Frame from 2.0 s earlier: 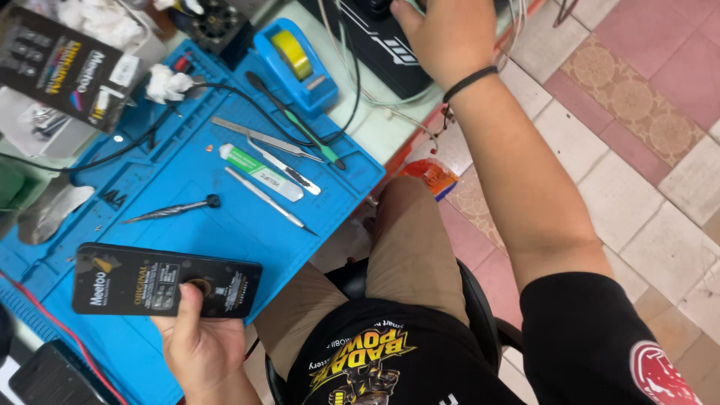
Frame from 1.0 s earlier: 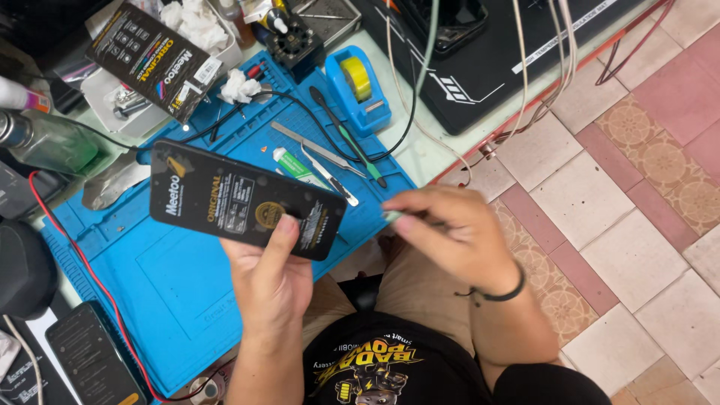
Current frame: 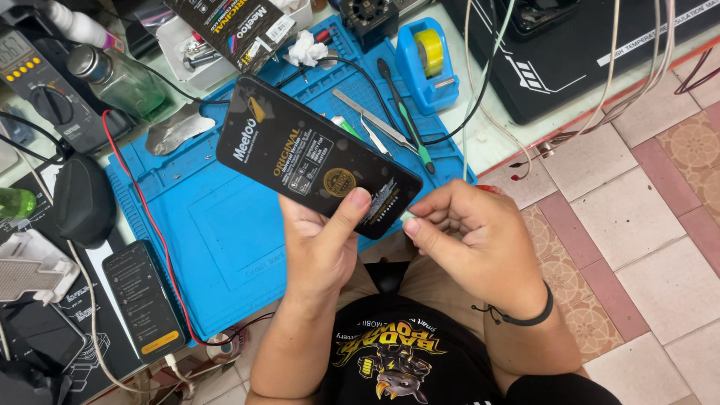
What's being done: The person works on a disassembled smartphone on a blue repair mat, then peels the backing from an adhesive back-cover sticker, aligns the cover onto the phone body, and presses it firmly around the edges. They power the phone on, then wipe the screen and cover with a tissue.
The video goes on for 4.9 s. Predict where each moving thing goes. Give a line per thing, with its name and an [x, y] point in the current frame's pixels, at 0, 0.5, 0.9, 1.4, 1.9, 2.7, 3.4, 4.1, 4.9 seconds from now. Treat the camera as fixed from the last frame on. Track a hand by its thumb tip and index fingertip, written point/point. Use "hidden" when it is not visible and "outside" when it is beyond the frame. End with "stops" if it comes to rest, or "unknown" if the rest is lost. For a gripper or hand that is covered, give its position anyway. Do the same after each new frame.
blue Vivo smartphone: [319, 156] [331, 164] [327, 173] [321, 172] [347, 159] [351, 162] [353, 159] [356, 160] [351, 165]
mint green charging cable: [470, 101] [499, 9] outside outside [488, 31] [478, 62] [480, 66] [475, 71] [475, 71]
Meetoo printed screen film: [317, 156] [330, 164] [326, 173] [320, 172] [345, 158] [351, 162] [353, 159] [356, 160] [348, 165]
left hand: [361, 195]/[327, 155] [358, 181]/[340, 152] [354, 190]/[341, 164] [347, 189]/[327, 159] [344, 177]/[353, 155] [321, 176]/[345, 155] [317, 164]/[345, 147] [321, 168]/[349, 149] [364, 188]/[348, 150]
right hand: [412, 226]/[418, 216] [401, 204]/[406, 204] [395, 203]/[400, 204] [393, 209]/[392, 178] [402, 206]/[400, 181] [409, 214]/[407, 189] [408, 211]/[408, 190] [410, 217]/[413, 196] [404, 225]/[413, 203]

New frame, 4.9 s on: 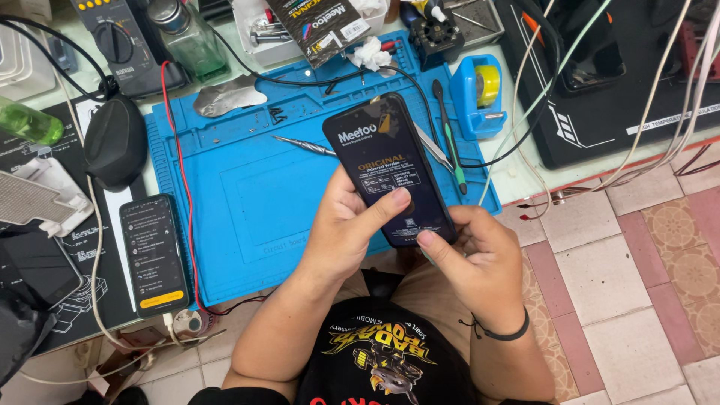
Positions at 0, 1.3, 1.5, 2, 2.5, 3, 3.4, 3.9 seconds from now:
blue Vivo smartphone: [389, 171] [375, 186] [374, 186] [385, 217] [426, 261] [422, 258] [426, 197] [414, 178]
mint green charging cable: [529, 113] [531, 136] [521, 143] [524, 131] [518, 133] [521, 126] [530, 102] [525, 111]
Meetoo printed screen film: [387, 171] [371, 186] [370, 186] [385, 220] [400, 212] [414, 204] [426, 197] [414, 178]
left hand: [401, 195]/[391, 157] [376, 185]/[356, 151] [372, 187]/[354, 151] [377, 226]/[369, 204] [433, 276]/[436, 250] [439, 277]/[440, 250] [424, 225]/[420, 203] [418, 230]/[412, 188]
right hand: [424, 238]/[437, 220] [404, 236]/[428, 211] [409, 236]/[431, 219] [412, 241]/[431, 202] [427, 276]/[453, 237] [436, 263]/[461, 232] [438, 232]/[463, 174] [446, 222]/[458, 187]

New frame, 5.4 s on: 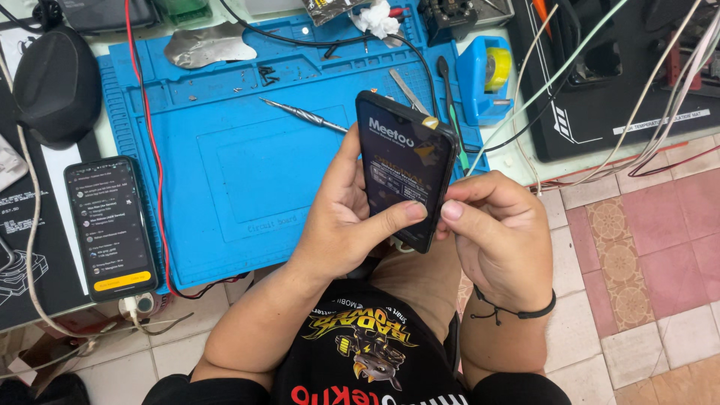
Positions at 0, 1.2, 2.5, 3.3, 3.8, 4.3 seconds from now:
blue Vivo smartphone: [405, 171] [412, 185] [401, 211] [403, 213] stops
mint green charging cable: [520, 115] [526, 121] [523, 133] [526, 135] stops
Meetoo printed screen film: [402, 173] [408, 187] [399, 211] [401, 213] stops
left hand: [418, 214]/[378, 114] [425, 223]/[388, 131] [428, 245]/[354, 124] [430, 246]/[355, 124] [431, 245]/[355, 123] [434, 247]/[361, 125]
right hand: [453, 208]/[456, 194] [458, 223]/[463, 205] [453, 240]/[459, 230] [454, 240]/[461, 230] [454, 239]/[462, 231] [459, 240]/[467, 235]

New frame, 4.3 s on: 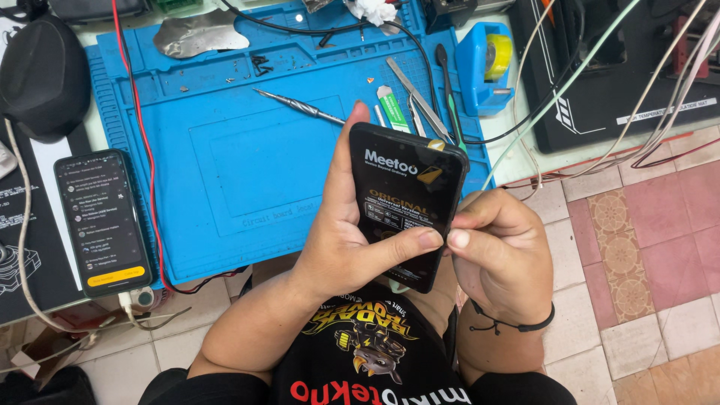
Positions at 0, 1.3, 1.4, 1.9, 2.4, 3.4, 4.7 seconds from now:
blue Vivo smartphone: [407, 207] [394, 191] [393, 193] [392, 190] [390, 188] [385, 147] [357, 171]
mint green charging cable: [531, 126] [534, 127] [531, 130] [531, 128] [526, 124] [511, 118] [496, 115]
Meetoo printed screen film: [405, 207] [393, 191] [393, 193] [392, 190] [390, 188] [385, 147] [356, 173]
left hand: [433, 242]/[358, 117] [427, 212]/[345, 101] [428, 213]/[343, 105] [429, 206]/[339, 109] [430, 207]/[333, 108] [388, 201]/[376, 145] [366, 208]/[356, 173]
right hand: [458, 235]/[466, 229] [446, 226]/[468, 200] [441, 226]/[463, 208] [441, 219]/[459, 204] [425, 236]/[458, 196] [430, 204]/[435, 167] [397, 228]/[406, 200]

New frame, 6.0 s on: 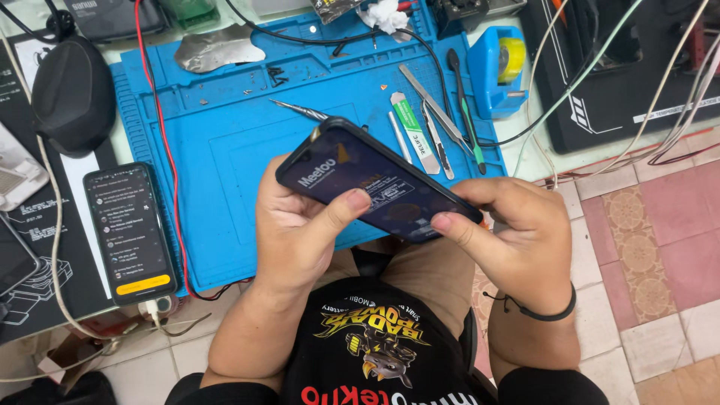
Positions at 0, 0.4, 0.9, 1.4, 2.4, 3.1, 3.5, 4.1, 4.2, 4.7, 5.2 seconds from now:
blue Vivo smartphone: [379, 182] [368, 175] [329, 215] [323, 218] [301, 164] [317, 169] [326, 174] [331, 193] [354, 205] [361, 212] [359, 200]
mint green charging cable: [540, 118] [543, 124] [550, 131] [548, 131] [524, 142] [520, 140] [524, 137] [586, 160] [594, 144] stops
Meetoo printed screen film: [376, 186] [368, 177] hidden hidden [306, 164] [314, 170] [320, 176] [328, 193] [352, 206] [349, 215] [335, 224]
left hand: [357, 199]/[330, 165] [341, 188]/[309, 157] [349, 240]/[311, 196] [344, 248]/[304, 199] [332, 192]/[283, 147] [369, 206]/[340, 171] [373, 212]/[336, 176] [355, 233]/[359, 201] [367, 246]/[374, 213] [361, 247]/[376, 203] [285, 183]/[368, 186]
right hand: [437, 223]/[455, 196] [438, 219]/[452, 198] [413, 263]/[445, 227] [409, 258]/[442, 228] [399, 207]/[408, 183] [397, 210]/[403, 202] [408, 217]/[410, 209] [507, 241]/[509, 212] [481, 224]/[484, 191] [386, 158]/[396, 147] [376, 239]/[373, 227]

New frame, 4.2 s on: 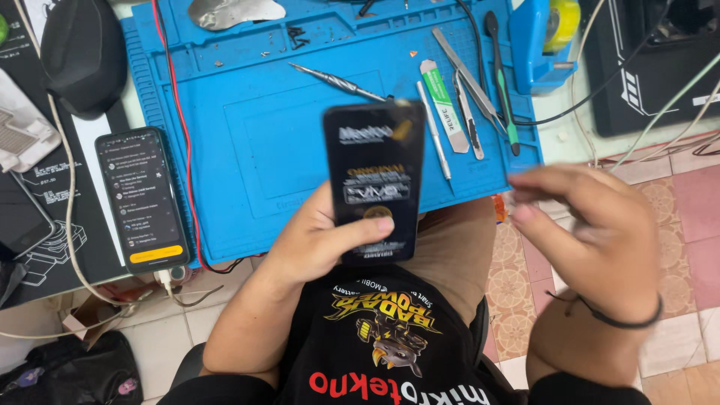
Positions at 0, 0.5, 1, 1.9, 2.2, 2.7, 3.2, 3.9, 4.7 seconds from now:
blue Vivo smartphone: [375, 182] [382, 190] [380, 177] [332, 169] [332, 163] [324, 157] [369, 177] [377, 200] [412, 217]
Meetoo printed screen film: [375, 182] [374, 192] [361, 201] [633, 57] [679, 37] [651, 86] [639, 85] stops
left hand: [387, 227]/[395, 192] [379, 227]/[397, 181] [303, 155]/[391, 162] [357, 211]/[339, 148] [348, 209]/[329, 155] [342, 200]/[323, 147] [370, 219]/[366, 174] [334, 227]/[311, 202] [368, 237]/[357, 204]
right hand: [513, 209]/[519, 173] [414, 131]/[427, 120] [397, 219]/[396, 207] [719, 62]/[712, 66] outside [703, 87]/outside [583, 118]/[603, 87] [432, 208]/[457, 174] [464, 221]/[480, 201]

